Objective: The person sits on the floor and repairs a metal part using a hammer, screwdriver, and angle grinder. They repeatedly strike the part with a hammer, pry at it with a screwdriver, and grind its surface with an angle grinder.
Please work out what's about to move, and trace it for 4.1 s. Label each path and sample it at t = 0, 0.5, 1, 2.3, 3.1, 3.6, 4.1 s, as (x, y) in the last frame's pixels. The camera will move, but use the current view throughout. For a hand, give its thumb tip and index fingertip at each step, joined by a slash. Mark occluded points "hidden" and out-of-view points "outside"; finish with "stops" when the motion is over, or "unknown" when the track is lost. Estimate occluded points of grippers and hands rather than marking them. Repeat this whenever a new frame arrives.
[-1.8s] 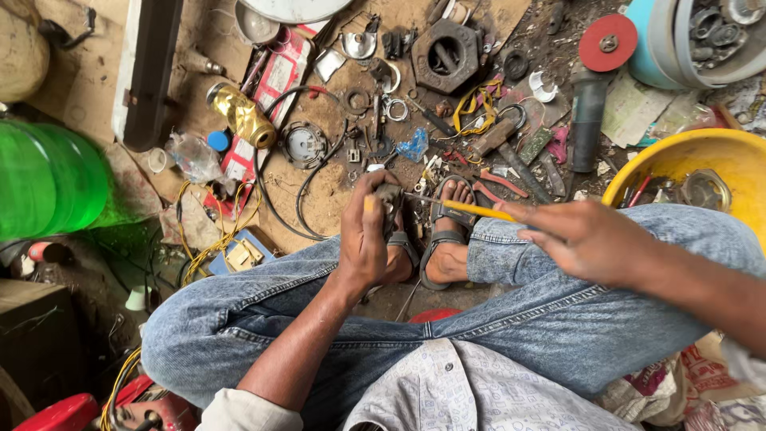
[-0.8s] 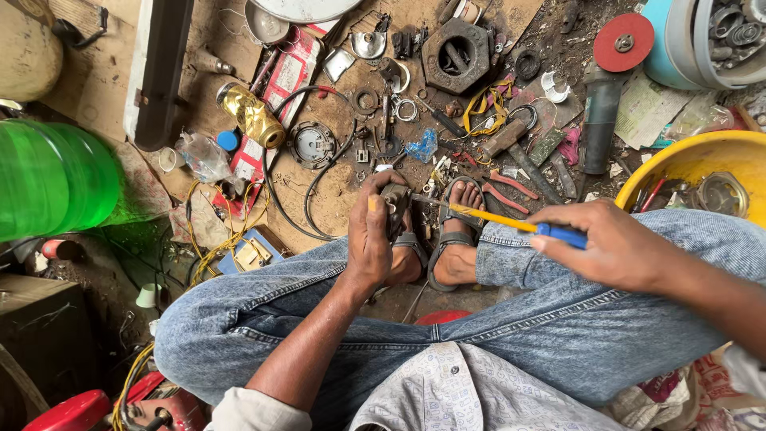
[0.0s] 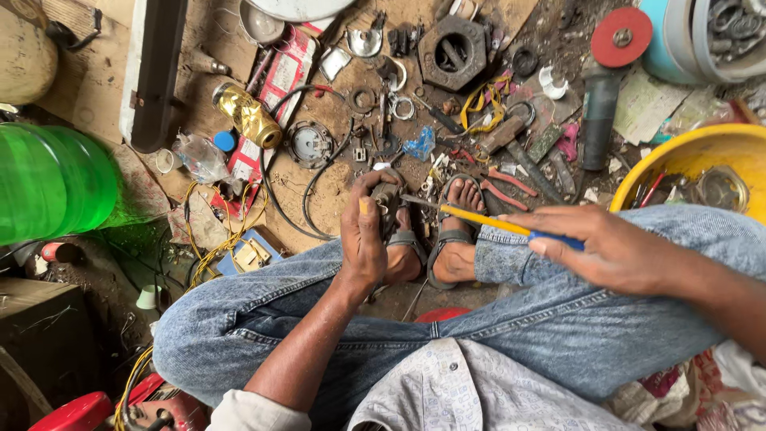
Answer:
yellow screwdriver with blue handle: (503, 225) (502, 218) (501, 199) (504, 213) (504, 225) (508, 216) (505, 214)
left hand: (369, 201)/(391, 183) (365, 203)/(389, 182) (364, 184)/(391, 175) (371, 197)/(393, 185) stops
right hand: (531, 250)/(498, 216) (533, 243)/(499, 205) (554, 215)/(508, 182) (539, 238)/(542, 215) (532, 244)/(518, 227) (538, 241)/(522, 199) (528, 240)/(527, 211)

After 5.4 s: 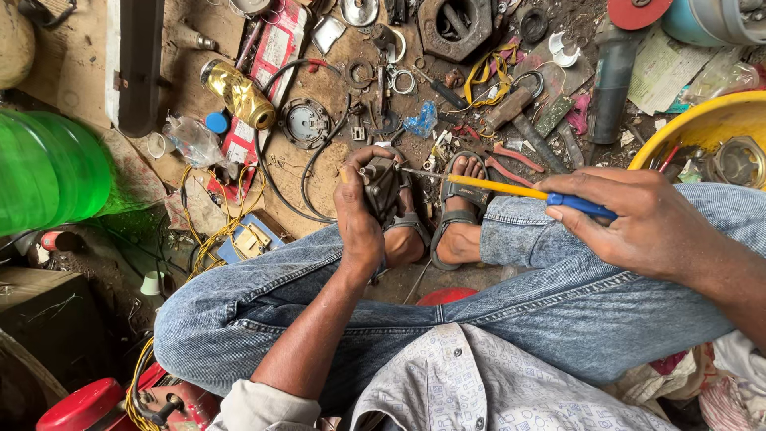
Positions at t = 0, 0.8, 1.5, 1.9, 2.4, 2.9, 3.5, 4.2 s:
small grey metal part: (381, 186) (395, 192) stops
left hand: (346, 173)/(385, 156) (373, 180)/(398, 165) (370, 174)/(402, 166) (371, 175)/(400, 166) (375, 175)/(404, 168) (367, 172)/(399, 167) (375, 176)/(403, 170) (372, 177)/(400, 167)
right hand: (554, 221)/(544, 186) (565, 210)/(562, 188) (555, 207)/(558, 182) (552, 210)/(558, 187) (553, 215)/(569, 183) (544, 215)/(546, 185) (554, 210)/(568, 187) (540, 220)/(544, 183)

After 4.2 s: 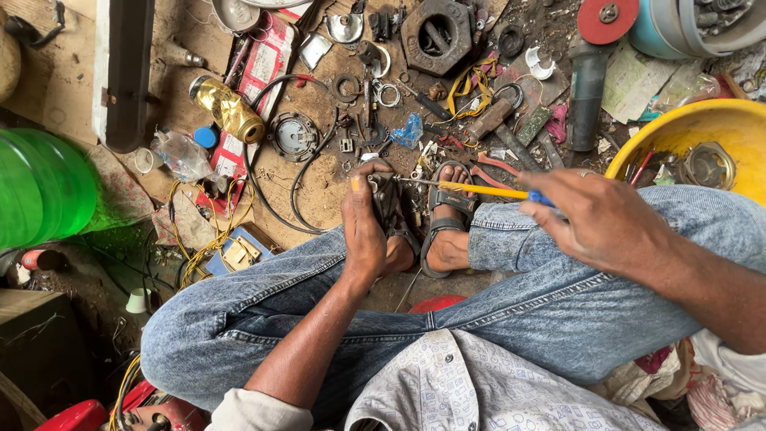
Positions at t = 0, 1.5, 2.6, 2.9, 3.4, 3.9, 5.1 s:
small grey metal part: (383, 199) (418, 212) (395, 182) (383, 177) (392, 176) (413, 189) (424, 198)
yellow screwdriver with blue handle: (500, 192) (537, 195) (539, 137) (508, 116) (520, 120) (493, 149) (487, 166)
left hand: (359, 180)/(386, 171) (392, 189)/(424, 188) (362, 156)/(400, 156) (345, 150)/(386, 147) (358, 149)/(399, 150) (377, 158)/(425, 159) (390, 166)/(430, 175)
right hand: (523, 218)/(525, 182) (528, 206)/(537, 183) (480, 160)/(484, 149) (466, 146)/(450, 126) (469, 145)/(459, 126) (439, 182)/(433, 154) (438, 183)/(434, 162)

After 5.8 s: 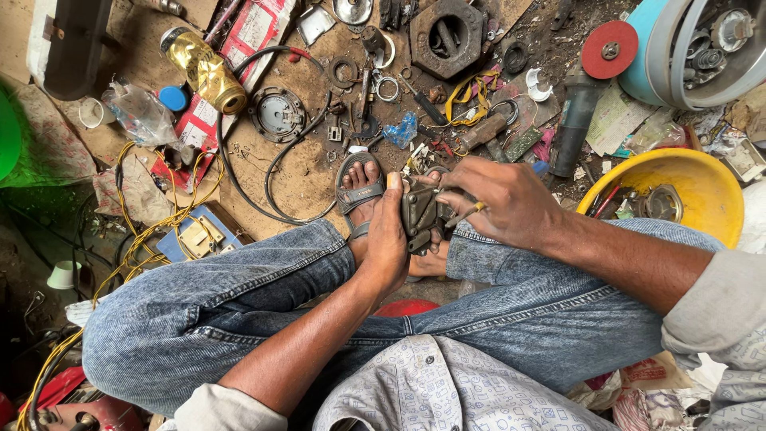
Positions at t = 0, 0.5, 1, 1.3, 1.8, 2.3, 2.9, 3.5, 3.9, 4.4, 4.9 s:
small grey metal part: (420, 213) (421, 214) (419, 212) (422, 211) (423, 212) (420, 213) (421, 211) (421, 217) (421, 212) (390, 196) (408, 203)
yellow screwdriver with blue handle: (494, 198) (495, 200) (495, 199) (496, 200) (495, 202) (496, 198) (496, 199) (499, 199) (503, 198) (520, 178) hidden
left hand: (391, 179)/(429, 185) (392, 181)/(430, 186) (392, 178)/(432, 186) (394, 176)/(434, 182) (393, 176)/(432, 183) (391, 175)/(430, 189) (392, 180)/(431, 185) (393, 180)/(430, 183) (392, 176)/(431, 184) (357, 169)/(392, 174) (377, 167)/(422, 177)
right hand: (444, 205)/(446, 184) (442, 205)/(442, 184) (441, 214)/(445, 177) (451, 205)/(444, 189) (444, 204)/(442, 188) (440, 207)/(443, 187) (445, 207)/(437, 182) (446, 208)/(452, 186) (466, 206)/(450, 195) (474, 193)/(473, 171) (489, 150)/(486, 134)

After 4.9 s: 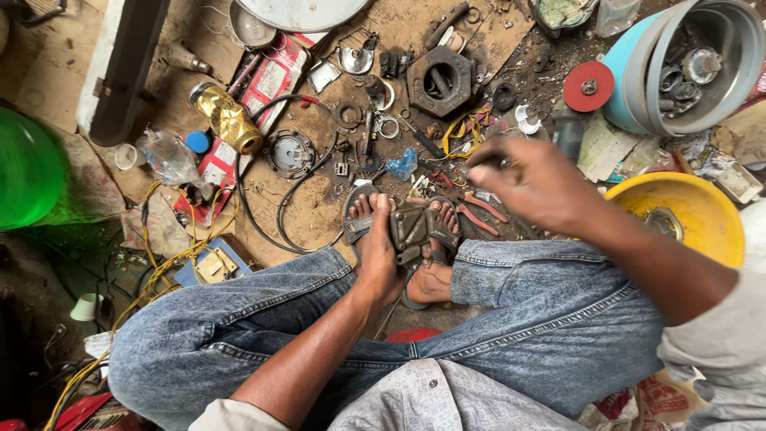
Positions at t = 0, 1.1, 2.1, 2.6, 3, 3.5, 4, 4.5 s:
small grey metal part: (409, 231) (393, 222) (382, 240) (384, 243) (396, 245) (395, 247) (398, 252) (403, 254)
yellow screwdriver with blue handle: hidden (546, 168) (507, 211) (516, 210) (538, 190) (533, 205) stops
left hand: (379, 199)/(422, 207) (349, 190)/(409, 192) (351, 198)/(410, 230) (358, 196)/(413, 231) (377, 220)/(418, 228) (383, 235)/(413, 232) (394, 217)/(419, 241) (399, 217)/(416, 233)
right hand: (477, 179)/(475, 166) (514, 177)/(491, 149) (489, 233)/(483, 213) (497, 234)/(489, 210) (512, 215)/(508, 192) (506, 233)/(498, 207) (519, 228)/(498, 208) (515, 229)/(500, 213)

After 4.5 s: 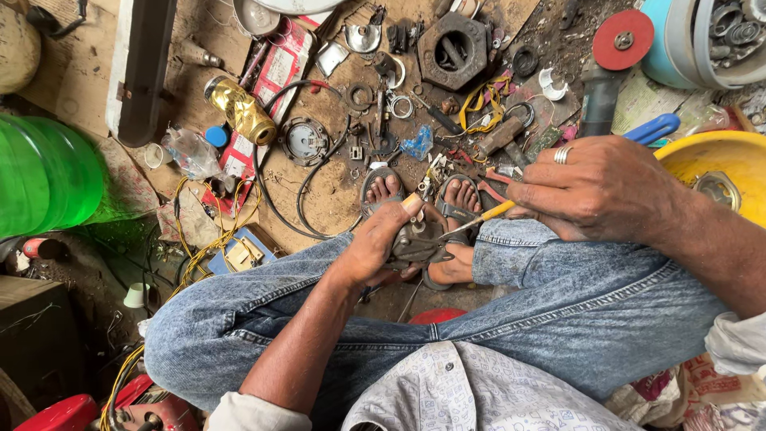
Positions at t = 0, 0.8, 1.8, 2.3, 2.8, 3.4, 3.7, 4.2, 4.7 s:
small grey metal part: (418, 241) (414, 201) (400, 184) (395, 94) (423, 53) (445, 60) stops
yellow screwdriver with blue handle: (551, 186) (510, 197) (543, 123) (495, 174) (492, 197) stops
angle grinder with red disc: (601, 93) (601, 93) (601, 93) (601, 93) (574, 42) (621, 54) (701, 91) (677, 85) (622, 51)
left hand: (411, 203)/(430, 219) (366, 175)/(424, 174) (416, 175)/(415, 161) (414, 85)/(385, 81) (418, 58)/(400, 55) (505, 185)/(510, 158) (549, 232)/(555, 182) (560, 212)/(553, 171) (472, 169)/(483, 110)
right hand: (533, 210)/(515, 193) (483, 219)/(483, 194) (516, 149)/(512, 114) (497, 176)/(499, 165) (564, 124)/(595, 104) (572, 147)/(583, 128) (612, 162)/(613, 138) (610, 137)/(612, 119) (585, 124)/(606, 101)

